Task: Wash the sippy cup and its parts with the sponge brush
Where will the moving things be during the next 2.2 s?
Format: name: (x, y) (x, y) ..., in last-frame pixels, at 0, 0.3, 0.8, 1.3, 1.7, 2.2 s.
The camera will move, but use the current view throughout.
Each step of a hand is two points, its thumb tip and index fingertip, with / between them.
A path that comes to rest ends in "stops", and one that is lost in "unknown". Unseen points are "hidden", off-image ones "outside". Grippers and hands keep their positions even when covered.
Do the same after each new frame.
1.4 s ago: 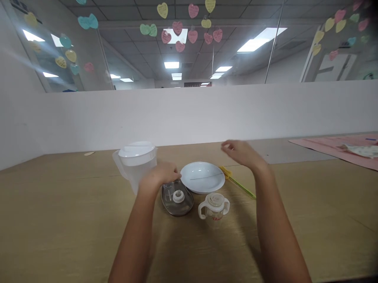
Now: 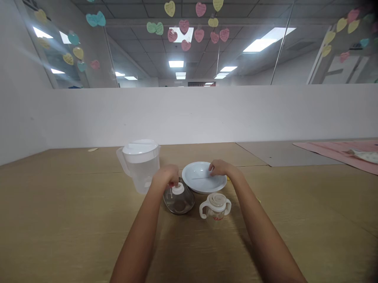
white screw collar ring: (178, 189) (186, 169) (180, 194) (181, 195) (195, 164) (200, 150)
clear silicone nipple: (177, 185) (183, 165) (180, 190) (181, 190) hidden hidden
left hand: (177, 187)/(177, 187) (183, 168)/(184, 168) (179, 192)/(184, 189) (182, 194)/(182, 190) (189, 161)/(191, 161) (195, 146)/(197, 148)
right hand: (212, 176)/(209, 173) (199, 174)/(195, 165) (212, 177)/(208, 169) (209, 175)/(206, 167) (194, 175)/(191, 161) (192, 157)/(190, 148)

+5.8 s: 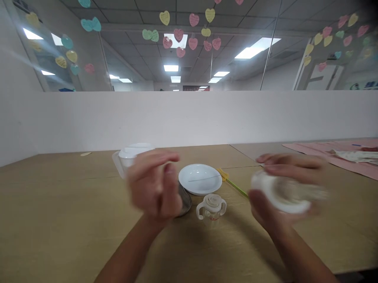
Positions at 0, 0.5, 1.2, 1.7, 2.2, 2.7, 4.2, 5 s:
white screw collar ring: (280, 193) (222, 204) (213, 200) (212, 199) (211, 200) (209, 199) stops
clear silicone nipple: (301, 192) (224, 203) (213, 193) (213, 191) (211, 193) (209, 193) stops
clear dome cap: (168, 191) (168, 191) (168, 191) (168, 191) (168, 191) (168, 191) hidden (180, 180)
left hand: (182, 167)/(182, 150) (218, 226)/(208, 197) (215, 218)/(206, 191) (215, 216)/(205, 190) (213, 216)/(205, 191) (211, 215)/(203, 190) (169, 193)/(172, 186) (182, 186)/(185, 174)
right hand: (244, 185)/(256, 166) (215, 207)/(219, 190) (212, 201)/(212, 188) (220, 197)/(213, 183) (227, 194)/(222, 192) (219, 194)/(214, 182) (204, 198)/(207, 190) unknown

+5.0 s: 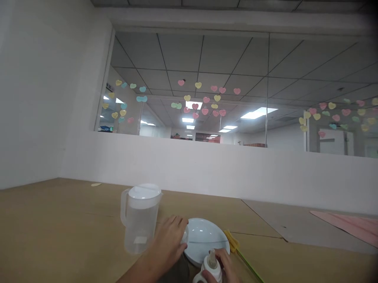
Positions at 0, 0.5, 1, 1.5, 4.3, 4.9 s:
white screw collar ring: (215, 270) (214, 271) (216, 270) (218, 270) hidden (223, 273)
clear dome cap: (184, 234) (209, 257) (215, 259) (217, 259) hidden (222, 256)
left hand: (184, 244)/(189, 228) (212, 267)/(212, 244) (221, 272)/(221, 245) (222, 268)/(223, 244) (227, 252)/(237, 210) (227, 273)/(227, 260)

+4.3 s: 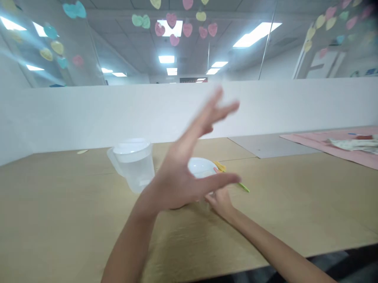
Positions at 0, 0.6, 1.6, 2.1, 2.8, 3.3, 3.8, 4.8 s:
white screw collar ring: hidden (211, 190) (204, 187) (204, 187) (204, 186) (203, 188) (205, 189) (199, 168)
clear silicone nipple: hidden hidden (205, 181) (205, 183) hidden hidden hidden (198, 164)
clear dome cap: hidden (212, 181) (204, 179) (190, 159) hidden hidden hidden hidden
left hand: (223, 183)/(232, 141) (216, 190)/(215, 182) (207, 189)/(210, 176) (191, 167)/(198, 156) (203, 186)/(220, 175) (206, 184)/(215, 183) (210, 178)/(208, 183) (197, 160)/(199, 161)
right hand: (202, 189)/(214, 170) (202, 191)/(211, 172) (201, 198)/(203, 177) (201, 200)/(201, 185) (201, 200)/(198, 184) (201, 198)/(199, 183) (201, 197)/(201, 186) (206, 189)/(202, 178)

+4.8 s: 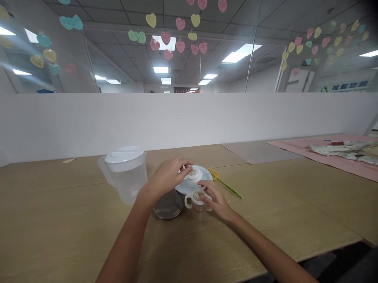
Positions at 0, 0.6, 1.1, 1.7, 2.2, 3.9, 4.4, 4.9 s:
translucent plastic pitcher: (128, 174) (128, 174) (128, 174) (128, 174) (128, 174) (139, 171) (144, 170) (144, 171)
white screw collar ring: (194, 175) (161, 151) (175, 164) (185, 162) (185, 157) (199, 186) stops
clear silicone nipple: (193, 171) (155, 149) (172, 161) (182, 156) (166, 149) (182, 180) stops
white sippy cup straw: hidden (196, 160) (189, 185) stops
left hand: (191, 168)/(194, 168) (155, 146)/(156, 148) (172, 156)/(174, 159) (185, 152)/(180, 155) (166, 142)/(165, 148) (121, 153)/(125, 158) (149, 148)/(145, 149) (151, 149)/(146, 149)
right hand: (201, 197)/(197, 185) (200, 164)/(199, 166) (184, 167)/(183, 170) (188, 145)/(177, 154) (185, 152)/(180, 150) (227, 168)/(226, 174) (238, 178)/(237, 182) (237, 178)/(237, 182)

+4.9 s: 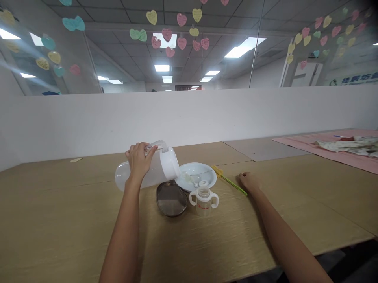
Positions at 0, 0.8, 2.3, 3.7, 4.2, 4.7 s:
translucent plastic pitcher: (149, 169) (147, 170) (168, 170) hidden (142, 170) (139, 175)
left hand: (155, 147)/(150, 147) (156, 148)/(151, 148) (176, 144)/(171, 146) unknown
right hand: (241, 176)/(241, 179) (240, 176)/(241, 179) (239, 177)/(240, 179) (239, 176)/(240, 179) (239, 177)/(240, 179) (227, 179)/(230, 185)

